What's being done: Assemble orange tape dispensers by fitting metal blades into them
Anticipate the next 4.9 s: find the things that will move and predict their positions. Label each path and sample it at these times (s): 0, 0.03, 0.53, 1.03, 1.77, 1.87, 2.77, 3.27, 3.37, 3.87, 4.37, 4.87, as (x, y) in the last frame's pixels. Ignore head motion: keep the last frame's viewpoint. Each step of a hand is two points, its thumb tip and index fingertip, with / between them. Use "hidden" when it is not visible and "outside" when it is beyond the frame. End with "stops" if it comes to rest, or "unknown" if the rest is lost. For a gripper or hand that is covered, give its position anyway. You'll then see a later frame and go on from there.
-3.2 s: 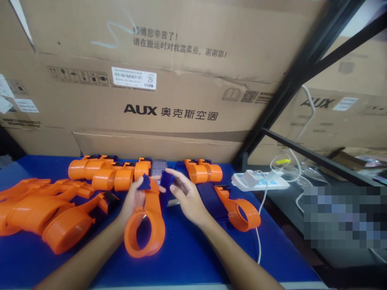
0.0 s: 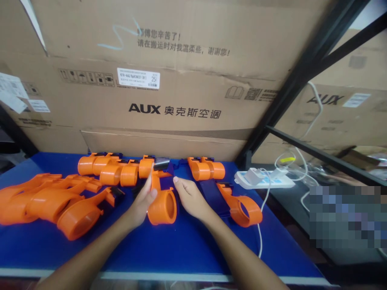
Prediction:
orange tape dispenser: (161, 200) (161, 201) (127, 221) (111, 233) (109, 227) (107, 229) (71, 232) (63, 220) stops
orange tape dispenser: hidden hidden hidden hidden hidden hidden (75, 183) (117, 188) (121, 202) (135, 223) (163, 220) (160, 211)
orange tape dispenser: hidden hidden hidden hidden hidden hidden (62, 195) (105, 199) (108, 211) (117, 218) (107, 216) (100, 209)
left hand: (158, 189)/(160, 170) (158, 189)/(160, 170) (127, 226)/(126, 190) (103, 228)/(109, 206) unknown
right hand: (174, 177)/(177, 193) (173, 178)/(177, 193) (169, 183)/(167, 193) (157, 201)/(157, 211) (119, 253)/(111, 215) (118, 251)/(110, 214) (81, 243)/(73, 213) (101, 235)/(91, 235) (127, 236)/(119, 242) (157, 194)/(153, 189) (163, 181)/(160, 181) (171, 176)/(165, 174)

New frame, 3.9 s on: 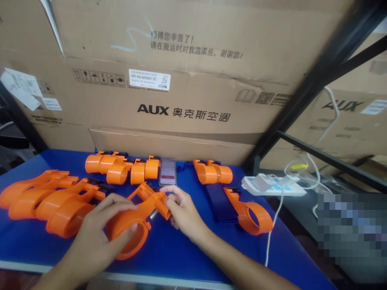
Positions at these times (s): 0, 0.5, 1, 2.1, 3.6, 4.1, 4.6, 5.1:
orange tape dispenser: (142, 224) (169, 222) (167, 213) (148, 197) hidden (152, 198) (153, 201) (153, 201)
orange tape dispenser: (125, 217) (113, 215) (108, 208) stops
metal blade: hidden hidden hidden hidden hidden (167, 202) (171, 199) (180, 173)
left hand: (131, 223)/(136, 209) (119, 218)/(123, 207) (154, 205)/(159, 184) (152, 170)/(151, 173) unknown
right hand: (164, 195)/(160, 190) (170, 182)/(167, 182) (178, 177)/(172, 175) (182, 180)/(184, 167) (167, 206)/(163, 199) (172, 204)/(170, 202) (178, 194)/(178, 197) (188, 171)/(187, 172)

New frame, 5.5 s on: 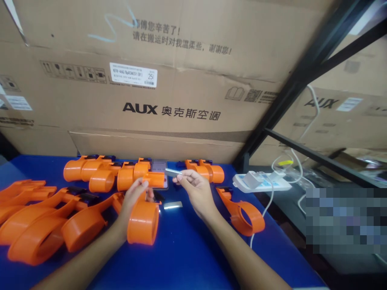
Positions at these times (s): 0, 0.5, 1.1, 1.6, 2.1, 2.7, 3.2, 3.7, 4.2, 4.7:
orange tape dispenser: (145, 213) (145, 212) (148, 216) (149, 214) (151, 218) (148, 214) (150, 216) (156, 224) (148, 218) (148, 219)
metal blade: (173, 172) (172, 174) (168, 178) (168, 176) (162, 178) hidden hidden hidden hidden hidden
black roller: hidden hidden hidden hidden hidden (163, 197) (177, 177) (164, 184) (158, 180) (158, 180)
left hand: (149, 182)/(146, 187) (149, 181)/(148, 188) (154, 184)/(153, 196) (153, 182)/(152, 195) (157, 186)/(156, 197) (153, 183)/(150, 194) (154, 184)/(152, 192) (162, 192)/(161, 188) (153, 184)/(152, 196) (153, 185)/(153, 197)
right hand: (178, 175)/(180, 176) (177, 177)/(178, 179) (174, 181)/(175, 182) (177, 178)/(176, 178) (172, 182)/(171, 183) (162, 200)/(163, 197) (179, 183)/(178, 181) (171, 189)/(167, 181) (177, 192)/(172, 176) (181, 190)/(175, 183)

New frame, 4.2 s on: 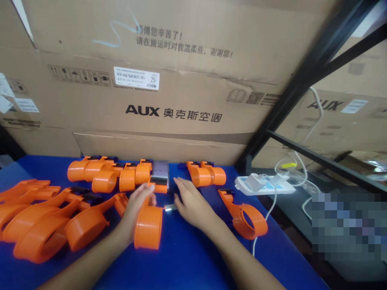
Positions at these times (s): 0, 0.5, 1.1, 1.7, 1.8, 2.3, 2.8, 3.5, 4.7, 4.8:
orange tape dispenser: (149, 219) (149, 220) (149, 227) (155, 229) (160, 231) (157, 230) (157, 230) (153, 240) (152, 228) (154, 228)
black roller: (159, 181) (159, 182) (157, 185) (155, 186) (154, 188) (154, 188) (154, 187) (157, 190) hidden hidden
small blue plastic clip: hidden hidden (178, 188) (171, 185) (170, 187) (167, 189) (163, 189) hidden (151, 186) (152, 185)
left hand: (154, 185)/(153, 197) (155, 186)/(154, 198) (154, 184)/(155, 191) (160, 191)/(156, 190) (162, 194)/(159, 189) (162, 194)/(159, 187) (160, 192)/(159, 185) (163, 197)/(157, 175) (155, 186)/(164, 182) (154, 185)/(164, 183)
right hand: (178, 193)/(174, 177) (182, 192)/(176, 185) (179, 192)/(172, 182) (169, 189)/(167, 190) (168, 190)/(165, 190) (167, 193)/(160, 180) (168, 199)/(163, 175) (171, 190)/(162, 177) (180, 183)/(182, 190) (190, 183)/(195, 190)

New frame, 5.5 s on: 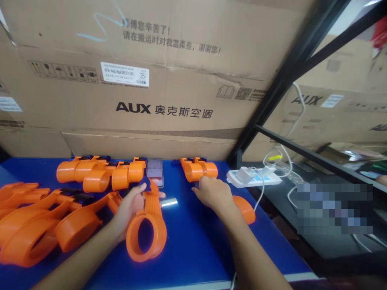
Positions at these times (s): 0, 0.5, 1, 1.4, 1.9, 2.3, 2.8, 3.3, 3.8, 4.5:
orange tape dispenser: (147, 228) (146, 228) (146, 228) (146, 228) (154, 232) (148, 225) (164, 215) (163, 215) (164, 208) (163, 198)
blue plastic side cover: hidden hidden (202, 196) (198, 197) (170, 202) (166, 189) (179, 197) (169, 191) stops
left hand: (147, 182)/(161, 186) (147, 183)/(164, 189) (147, 183)/(164, 189) (147, 183)/(163, 189) (149, 187)/(165, 183) (147, 182)/(156, 175) (148, 189)/(151, 173) (149, 188)/(149, 172) (149, 186)/(146, 171) (150, 189)/(146, 170)
right hand: (194, 187)/(200, 184) (193, 190)/(196, 189) (185, 195)/(190, 198) (187, 191)/(190, 195) (168, 186)/(173, 193) (162, 189)/(159, 180) (172, 177)/(170, 177) (161, 193)/(161, 170) stops

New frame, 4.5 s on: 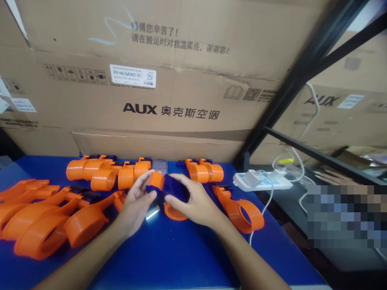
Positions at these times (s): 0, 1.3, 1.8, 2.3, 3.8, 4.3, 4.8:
orange tape dispenser: (169, 199) (151, 190) (166, 213) (159, 187) hidden (180, 177) (180, 177)
orange tape dispenser: (91, 221) (91, 221) (91, 221) (91, 221) (91, 221) (98, 217) (102, 234)
black roller: hidden hidden (149, 182) (134, 173) hidden hidden hidden
blue plastic side cover: (175, 190) (168, 196) (165, 187) (149, 180) hidden hidden hidden
left hand: (156, 190)/(152, 171) (159, 191)/(148, 181) (152, 190)/(158, 184) (140, 175)/(147, 186) (165, 202)/(167, 199) (108, 216)/(110, 195) (106, 243)/(113, 209)
right hand: (167, 196)/(167, 174) (162, 209)/(161, 182) (171, 186)/(165, 196) (167, 198)/(165, 178) unknown

